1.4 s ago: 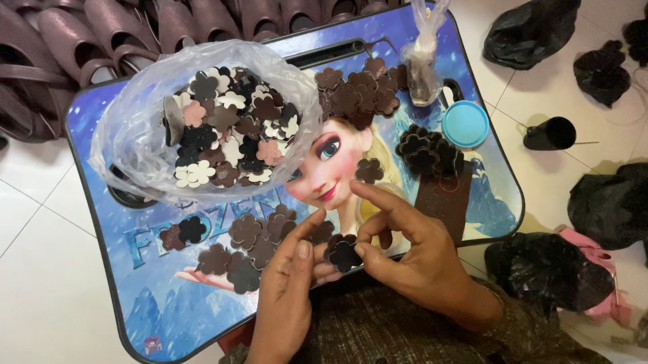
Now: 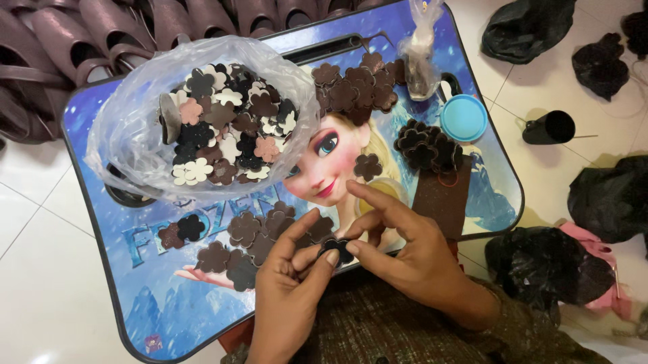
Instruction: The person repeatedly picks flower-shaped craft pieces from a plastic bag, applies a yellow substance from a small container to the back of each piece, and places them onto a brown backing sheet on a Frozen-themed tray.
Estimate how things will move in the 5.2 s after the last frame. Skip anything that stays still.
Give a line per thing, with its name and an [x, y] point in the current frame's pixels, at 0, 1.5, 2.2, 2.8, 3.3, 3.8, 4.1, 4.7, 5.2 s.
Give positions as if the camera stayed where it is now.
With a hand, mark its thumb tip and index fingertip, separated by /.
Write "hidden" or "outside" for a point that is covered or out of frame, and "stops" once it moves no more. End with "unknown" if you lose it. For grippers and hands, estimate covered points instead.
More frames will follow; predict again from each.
layered black and brown flower: [336, 251] [338, 246] [343, 249] [348, 243] [363, 249] [364, 258] [393, 244] [485, 173] [486, 174]
left hand: [333, 257]/[316, 214] [332, 255]/[301, 210] [335, 245]/[309, 207] [322, 246]/[297, 206] [355, 261]/[314, 210] [351, 272]/[313, 218] [345, 265]/[313, 218] [252, 251]/[242, 234] [305, 257]/[290, 246]
right hand: [356, 250]/[354, 185] [356, 248]/[361, 178] [356, 246]/[362, 176] [361, 244]/[371, 176] [367, 255]/[372, 182] [377, 267]/[377, 199] [401, 254]/[411, 189] [491, 177]/[531, 141] [384, 240]/[396, 197]

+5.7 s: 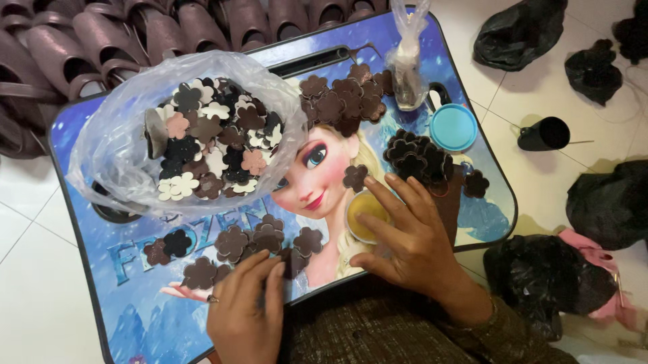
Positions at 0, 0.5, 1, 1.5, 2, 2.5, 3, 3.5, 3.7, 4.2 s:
brown flower piece: [291, 262] [301, 257] [306, 256] [321, 263] [293, 253] stops
black flower piece with white back: hidden hidden hidden hidden hidden [187, 149] [192, 155] [213, 172] [214, 162] [208, 135]
left hand: [278, 268]/[273, 262] [278, 263]/[288, 263] [298, 267]/[278, 239] [304, 270]/[284, 235] [291, 249]/[274, 227] [177, 155]/[172, 142] [193, 160]/[180, 161] [162, 167]/[206, 157] [212, 162]/[218, 150] [193, 161]/[205, 145]
right hand: [350, 265]/[362, 216] [362, 284]/[379, 235] [373, 296]/[388, 259] [372, 288]/[352, 276] [411, 248]/[407, 233] [414, 233]/[421, 216] [403, 237]/[412, 222] stops

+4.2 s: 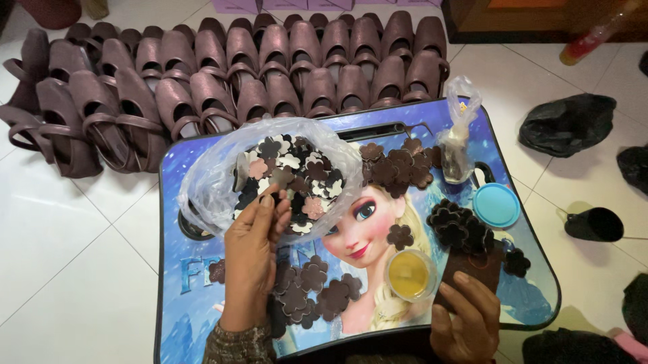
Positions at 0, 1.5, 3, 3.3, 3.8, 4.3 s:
brown flower piece: [332, 299] [332, 299] [333, 294] [315, 310] [348, 343] [353, 350]
black flower piece with white back: [280, 180] [368, 323] [394, 324] [386, 330] [364, 349] [355, 353]
left hand: [265, 199]/[275, 187] [352, 326]/[330, 270] [340, 298]/[326, 274] [330, 305]/[324, 296] [322, 319]/[330, 289] [327, 327]/[333, 289]
right hand: [436, 301]/[447, 286] [389, 344]/[373, 326] [410, 334]/[428, 292] [403, 339]/[416, 285] [378, 347]/[370, 282] [369, 352]/[361, 285]

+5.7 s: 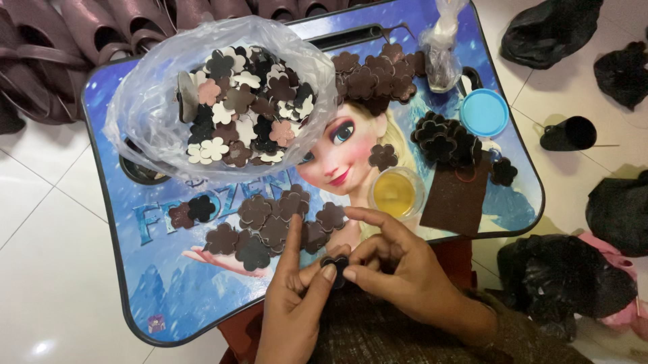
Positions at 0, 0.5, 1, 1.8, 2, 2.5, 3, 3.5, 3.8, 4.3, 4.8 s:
brown flower piece: [335, 269] [340, 266] [339, 266] [346, 256] [347, 257] [351, 264] [351, 269] [475, 184] [480, 177] stops
black flower piece with white back: [335, 271] [340, 267] [339, 267] [346, 257] [347, 258] [351, 264] [351, 269] [476, 183] [480, 176] [475, 178] [475, 178]
left hand: [330, 267]/[293, 224] [332, 271]/[279, 227] [329, 268]/[278, 227] [342, 274]/[285, 225] [340, 273]/[287, 228] [343, 276]/[287, 223] [345, 272]/[304, 229] [279, 248]/[256, 222] [250, 237]/[234, 219] [234, 231]/[218, 213] [231, 105]/[223, 88]
right hand: [351, 277]/[348, 215] [354, 272]/[352, 213] [363, 261]/[360, 208] [359, 263]/[363, 204] [359, 267]/[363, 204] [367, 261]/[370, 200] [364, 278]/[364, 212] [482, 183]/[521, 136] [482, 180]/[533, 140] [429, 207]/[450, 179] [424, 208]/[449, 184]

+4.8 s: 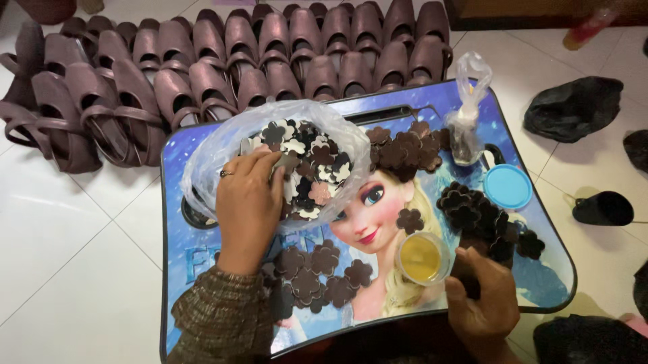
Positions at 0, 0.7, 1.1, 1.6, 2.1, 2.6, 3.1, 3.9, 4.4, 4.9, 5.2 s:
black flower piece with white back: hidden hidden hidden hidden hidden [270, 177] [274, 176] [275, 177] [332, 270] [350, 288] [354, 289]
left hand: [281, 169]/[277, 154] [266, 172]/[261, 151] [245, 174]/[235, 154] [297, 168]/[293, 166] [304, 189]/[296, 175] [266, 178]/[263, 183] [279, 185]/[257, 148] [267, 181]/[261, 176] [323, 273]/[309, 239] [339, 292]/[329, 267] [343, 295]/[330, 267]
right hand: [449, 273]/[474, 253] [443, 275]/[464, 256] [440, 276]/[465, 256] [438, 277]/[462, 258] [439, 277]/[466, 258] [437, 278]/[464, 256] [438, 278]/[466, 257] [431, 284]/[448, 256] [401, 293]/[417, 251] [422, 320]/[432, 280] [421, 324]/[433, 291]

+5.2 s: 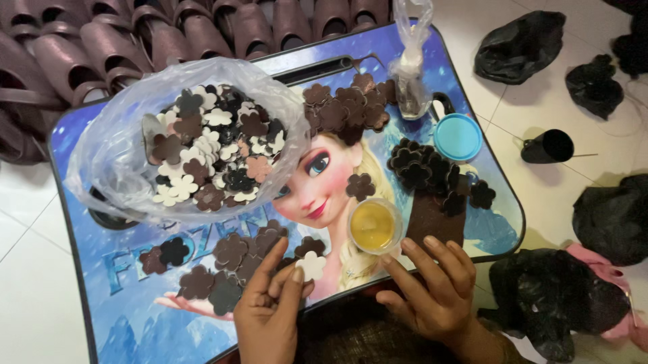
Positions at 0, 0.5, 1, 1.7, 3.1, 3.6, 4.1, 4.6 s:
black flower piece with white back: [311, 266] [336, 282] [336, 286] [352, 309] [370, 282] [367, 297] [357, 297] [330, 303]
brown flower piece: hidden hidden hidden [290, 270] [294, 272] [310, 290] [321, 293] [324, 299]
left hand: [299, 274]/[284, 246] [321, 288]/[306, 251] [320, 288]/[300, 249] [339, 302]/[321, 253] [283, 278]/[273, 268] [292, 289]/[286, 263] [279, 286]/[290, 254] [287, 290]/[299, 257]
right hand: [378, 294]/[388, 258] [368, 301]/[346, 292] [355, 298]/[337, 292] [370, 308]/[395, 272] [388, 288]/[418, 219] [384, 297]/[407, 222] [373, 298]/[389, 217] [347, 308]/[355, 224]

